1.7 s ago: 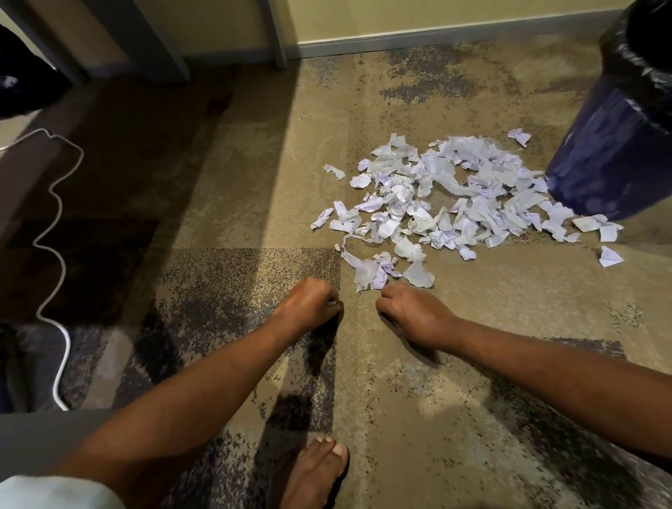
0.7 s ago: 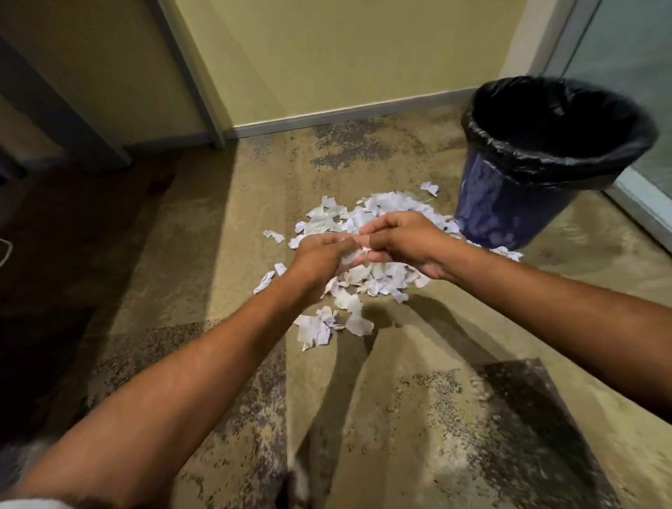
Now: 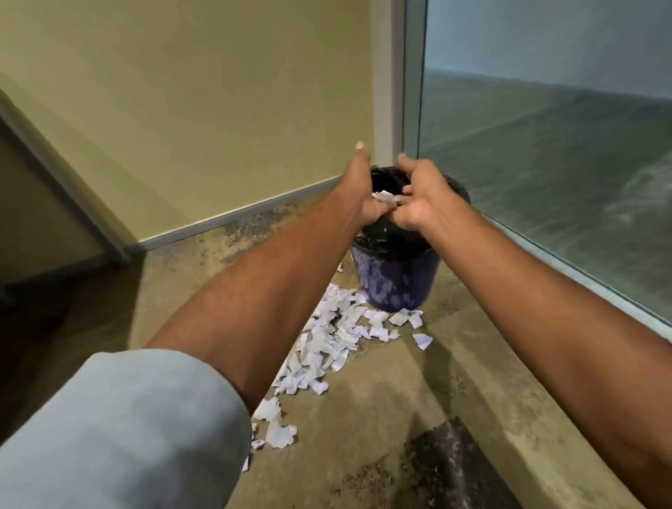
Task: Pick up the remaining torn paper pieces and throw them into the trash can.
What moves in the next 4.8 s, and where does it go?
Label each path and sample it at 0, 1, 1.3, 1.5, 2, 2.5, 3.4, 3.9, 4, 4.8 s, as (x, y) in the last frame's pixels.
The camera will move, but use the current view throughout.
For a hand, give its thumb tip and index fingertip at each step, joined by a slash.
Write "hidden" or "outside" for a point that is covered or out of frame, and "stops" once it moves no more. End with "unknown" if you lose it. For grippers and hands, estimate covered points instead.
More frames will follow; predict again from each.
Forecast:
handful of torn white paper pieces: (269, 425) (269, 425) (262, 435) (265, 430) (278, 432) (259, 425) (281, 386) (318, 249) (332, 223) (407, 188)
left hand: (370, 149)/(391, 180) (243, 444)/(229, 418) (245, 485)/(233, 431) (237, 450)/(236, 439) (268, 465)/(255, 417) (237, 446)/(234, 423) (268, 398)/(261, 404) (314, 262)/(306, 266) (330, 228)/(326, 237) (406, 170)/(400, 175)
right hand: (394, 159)/(383, 178) (265, 435)/(262, 416) (284, 450)/(277, 449) (290, 439)/(282, 447) (266, 442)/(257, 408) (263, 429)/(249, 415) (272, 417)/(273, 402) (313, 277)/(311, 266) (328, 246)/(328, 235) (413, 183)/(408, 182)

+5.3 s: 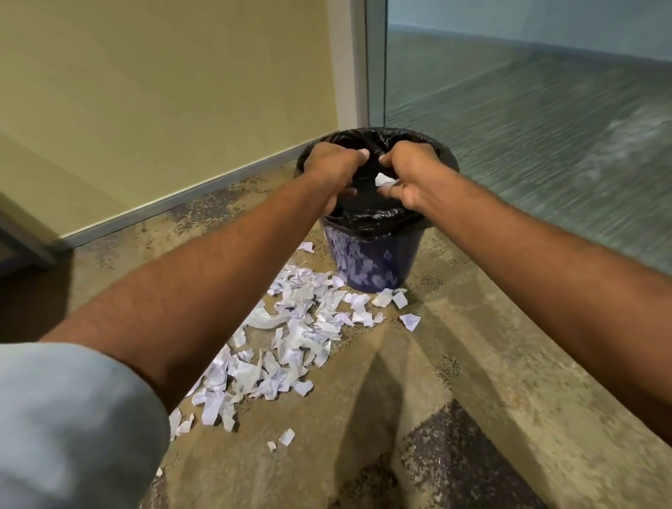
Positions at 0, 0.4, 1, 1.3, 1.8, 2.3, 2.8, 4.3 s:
left hand: (366, 152)/(361, 160) (307, 223)/(310, 229) (277, 438)/(274, 431) (272, 449)/(276, 440) (171, 458)/(170, 462) (154, 474)/(152, 460) (178, 456)/(176, 459) (256, 390)/(253, 389)
right hand: (386, 167)/(379, 159) (361, 171)/(355, 164) (285, 400)/(282, 403) (287, 451)/(283, 444) (287, 431)/(288, 434) (288, 427)/(283, 427) (290, 405)/(291, 402) (265, 394)/(259, 372)

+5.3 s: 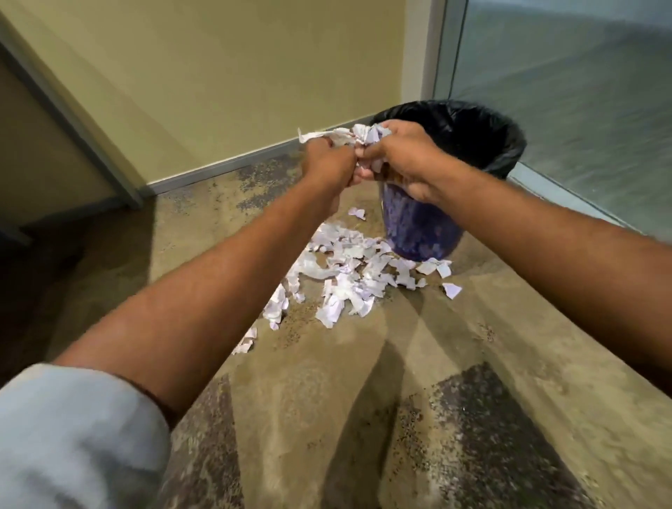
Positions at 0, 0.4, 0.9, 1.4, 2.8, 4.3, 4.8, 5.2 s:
handful of torn white paper pieces: (356, 137) (431, 116) hidden hidden hidden hidden hidden hidden
handful of torn white paper pieces: (349, 294) (349, 294) (349, 294) (349, 294) (356, 284) (362, 247) (371, 143) (427, 114)
left hand: (354, 163)/(355, 156) (427, 127)/(429, 129) (419, 120)/(422, 131) (355, 239)/(358, 243) (336, 293)/(348, 270) (362, 250)/(357, 247) (372, 152)/(365, 146) (409, 124)/(426, 114)
right hand: (360, 163)/(359, 146) (430, 131)/(426, 115) (459, 115)/(463, 104) (405, 190)/(401, 188) (368, 296)/(371, 294) (361, 249)/(356, 239) (365, 146)/(370, 130) (428, 117)/(425, 112)

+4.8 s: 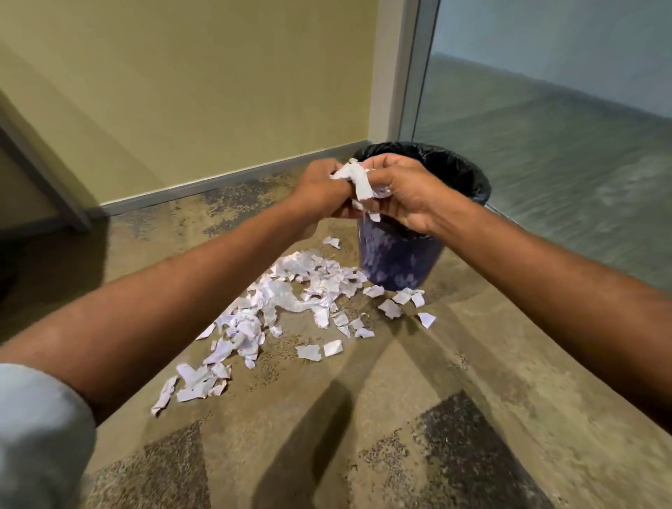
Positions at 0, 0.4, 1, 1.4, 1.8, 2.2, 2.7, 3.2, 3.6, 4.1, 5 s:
handful of torn white paper pieces: (360, 185) (409, 159) (415, 205) hidden hidden hidden hidden hidden hidden hidden hidden
left hand: (361, 193)/(353, 186) (394, 168)/(410, 160) (412, 166)/(419, 164) (415, 164)/(424, 169) (411, 261)/(413, 268) (378, 310)/(376, 296) (389, 294)/(375, 282) (382, 294)/(378, 288) (393, 301)/(384, 290) (387, 292)/(373, 282) (381, 293)/(375, 285)
right hand: (356, 188)/(360, 174) (410, 162)/(406, 156) (425, 175)/(426, 168) (429, 174)/(425, 172) (430, 285)/(428, 281) (437, 329)/(418, 307) (428, 331)/(424, 328) (393, 294)/(416, 286) (402, 294)/(409, 295) (408, 309)/(411, 310) (411, 292)/(409, 292)

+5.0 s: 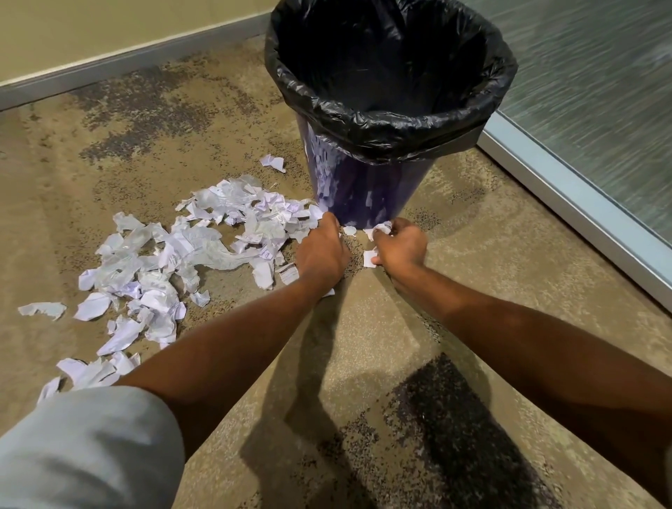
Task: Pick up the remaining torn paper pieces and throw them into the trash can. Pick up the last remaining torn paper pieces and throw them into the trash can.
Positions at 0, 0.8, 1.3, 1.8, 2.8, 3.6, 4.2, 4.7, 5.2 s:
handful of torn white paper pieces: (376, 244) (377, 262) (370, 259) (360, 258) (335, 250) (350, 6) (384, 105) hidden hidden
left hand: (342, 235)/(333, 224) (349, 230)/(335, 224) (332, 237)/(325, 229) (317, 247)/(318, 247) (274, 245)/(270, 244) (333, 22)/(342, 26) outside (312, 185)/(327, 201) (246, 338)/(244, 311)
right hand: (382, 232)/(379, 231) (382, 264)/(383, 261) (378, 275)/(373, 254) (359, 268)/(359, 264) (328, 265)/(332, 265) (346, 26)/(331, 19) (405, 8)/(405, 29) (328, 157)/(315, 149) (330, 287)/(324, 288)

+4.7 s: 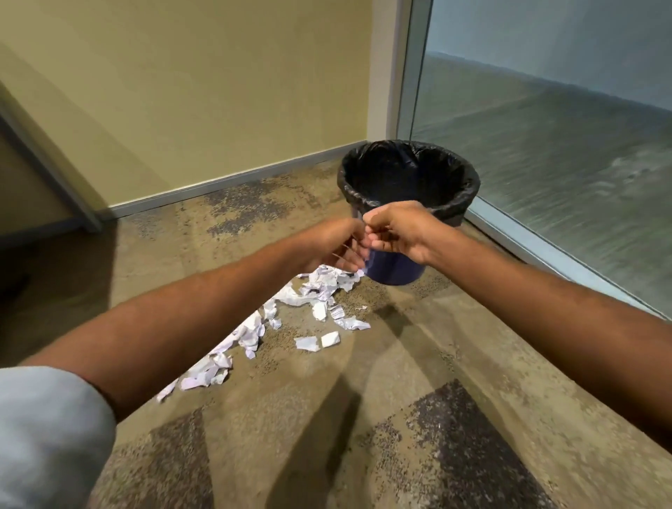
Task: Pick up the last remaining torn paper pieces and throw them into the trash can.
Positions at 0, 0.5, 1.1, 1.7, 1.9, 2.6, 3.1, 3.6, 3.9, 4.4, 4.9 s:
handful of torn white paper pieces: (331, 326) (331, 326) (318, 334) (339, 316) (337, 316) (336, 314) (332, 314) (343, 317) (350, 295) (347, 200) (397, 175)
left hand: (361, 239)/(368, 248) (308, 346)/(307, 330) (305, 334)/(302, 332) (323, 313)/(319, 306) (315, 311)/(313, 311) (320, 318)/(321, 311) (316, 319)/(321, 311) (315, 319)/(319, 312) (339, 307)/(338, 302) (337, 220)/(342, 210) (378, 154)/(386, 165)
right hand: (370, 227)/(363, 223) (367, 312)/(363, 312) (327, 350)/(319, 338) (350, 323)/(346, 311) (344, 333)/(346, 315) (353, 311)/(344, 305) (334, 324)/(329, 312) (351, 315)/(350, 315) (351, 294)/(351, 292) (347, 202)/(343, 200) (408, 162)/(401, 160)

